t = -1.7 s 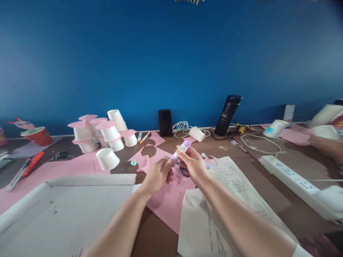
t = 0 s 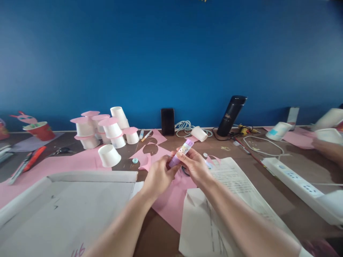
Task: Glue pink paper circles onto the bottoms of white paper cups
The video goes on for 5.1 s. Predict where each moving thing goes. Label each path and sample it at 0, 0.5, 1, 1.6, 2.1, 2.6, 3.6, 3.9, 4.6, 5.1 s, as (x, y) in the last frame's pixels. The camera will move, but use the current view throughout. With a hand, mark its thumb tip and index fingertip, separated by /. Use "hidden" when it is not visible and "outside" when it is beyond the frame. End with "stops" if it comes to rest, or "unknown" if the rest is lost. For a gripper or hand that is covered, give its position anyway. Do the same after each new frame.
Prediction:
purple glue stick cap: (174, 162) (181, 157) (180, 160) (179, 159) (177, 159) (182, 156) (181, 166) stops
left hand: (180, 164)/(174, 167) (178, 158)/(177, 166) (177, 158)/(179, 173) (179, 159)/(178, 170) (172, 155)/(182, 168) (172, 156)/(182, 164) (189, 166)/(189, 179) (191, 168)/(193, 171) (193, 166)/(193, 168) (189, 165)/(188, 172)
right hand: (179, 153)/(178, 150) (184, 149)/(179, 148) (184, 151)/(179, 148) (183, 150)/(178, 147) (184, 149)/(178, 147) (186, 145)/(187, 152) (182, 148)/(176, 156) (184, 147)/(178, 156) (187, 146)/(178, 151) (191, 144)/(181, 144)

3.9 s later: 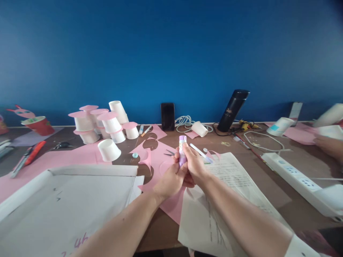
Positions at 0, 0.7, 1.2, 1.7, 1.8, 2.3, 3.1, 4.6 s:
purple and white glue stick: (183, 146) (184, 145) (185, 147) (203, 144) (200, 146) (196, 147) (192, 147) (170, 146)
purple glue stick cap: (183, 160) (184, 160) (182, 161) (184, 166) (185, 165) (188, 163) (140, 145) (140, 150)
left hand: (190, 162)/(192, 165) (192, 160)/(193, 163) (189, 160)/(187, 166) (194, 164)/(190, 171) (193, 164)/(190, 170) (193, 167)/(192, 162) (144, 146)/(140, 145) (171, 148)/(169, 147)
right hand: (184, 142)/(178, 150) (187, 141)/(178, 146) (191, 138)/(181, 138) (209, 132)/(204, 133) (207, 135)/(203, 135) (202, 139)/(199, 136) (197, 139)/(194, 136) (179, 148)/(179, 142)

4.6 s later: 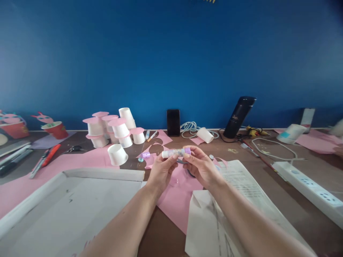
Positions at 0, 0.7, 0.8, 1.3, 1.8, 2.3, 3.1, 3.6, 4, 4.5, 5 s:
purple and white glue stick: (176, 153) (173, 154) (173, 154) (198, 147) (179, 170) (178, 171) (175, 172) (175, 173) (182, 168) (177, 169) (175, 169)
left hand: (177, 154)/(175, 153) (175, 152)/(172, 154) (174, 151)/(171, 154) (172, 165)/(171, 165) (165, 173)/(165, 178) (164, 174)/(163, 178) (164, 173)/(165, 177) (162, 173)/(164, 176) (163, 173)/(165, 176) (166, 174)/(165, 176) (167, 174)/(166, 176)
right hand: (186, 155)/(186, 149) (182, 155)/(181, 156) (182, 157)/(180, 154) (200, 146)/(199, 143) (178, 170)/(183, 170) (177, 172)/(180, 171) (174, 176)/(177, 174) (174, 177)/(177, 176) (180, 169)/(183, 168) (175, 172)/(178, 172) (176, 173)/(178, 173)

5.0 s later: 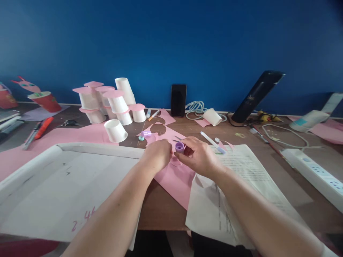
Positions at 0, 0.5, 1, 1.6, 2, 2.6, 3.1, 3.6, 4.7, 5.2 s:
purple and white glue stick: (180, 148) (178, 149) (191, 143) (183, 152) (182, 151) (215, 129) (222, 131) (209, 130) (189, 131) (184, 134)
purple glue stick cap: (147, 133) (147, 133) (147, 133) (147, 133) (147, 133) (147, 133) (147, 133) (147, 133) (147, 133) (159, 124)
left hand: (170, 154)/(168, 155) (168, 153)/(168, 154) (168, 154)/(168, 156) (166, 154)/(168, 155) (166, 154)/(168, 156) (168, 154)/(169, 155) (168, 154)/(169, 155) (169, 154)/(171, 155) (147, 135)/(146, 127) (160, 127)/(159, 122)
right hand: (180, 153)/(183, 153) (179, 153)/(184, 155) (189, 136)/(192, 141) (180, 151)/(187, 152) (180, 155)/(188, 156) (217, 125)/(210, 126) (218, 127)/(217, 126) (211, 127)/(208, 126) (189, 133)/(188, 137) (185, 138)/(184, 137)

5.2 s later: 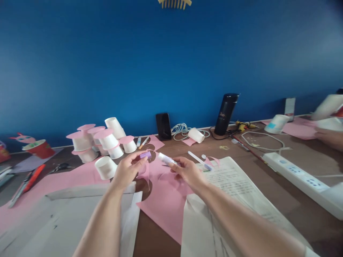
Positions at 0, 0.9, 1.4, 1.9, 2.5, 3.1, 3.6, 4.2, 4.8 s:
purple and white glue stick: (168, 161) (167, 164) (166, 166) (167, 169) (188, 156) stops
purple glue stick cap: (145, 155) (152, 161) (152, 162) (156, 164) (182, 151) stops
pink paper circle: (169, 180) (169, 180) (169, 180) (169, 180) (169, 180) (169, 180) (169, 180) (171, 182) (166, 171)
left hand: (146, 158)/(146, 152) (153, 163)/(154, 155) (155, 164)/(156, 156) (159, 165)/(160, 156) (153, 171)/(155, 171) (158, 176)/(159, 178) (162, 182)/(159, 182) (162, 182)/(160, 181) (159, 169)/(156, 165)
right hand: (171, 163)/(170, 162) (169, 166)/(169, 163) (168, 169)/(169, 165) (169, 172)/(168, 167) (187, 157)/(190, 158) (181, 171)/(182, 176) (182, 170)/(182, 177) (182, 170)/(179, 172) (177, 163)/(177, 168)

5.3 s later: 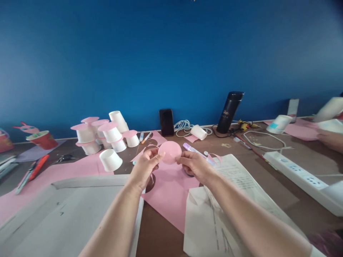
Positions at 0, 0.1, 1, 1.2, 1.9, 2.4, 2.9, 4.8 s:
pink paper circle: (170, 152) (171, 150) (172, 151) (172, 150) (172, 151) (172, 151) (173, 152) (179, 153)
left hand: (166, 154)/(163, 152) (168, 154)/(165, 155) (168, 156)/(167, 158) (168, 156)/(167, 159) (168, 155)/(166, 161) (169, 155)/(168, 159) (168, 156)/(167, 161) (178, 163)/(174, 169)

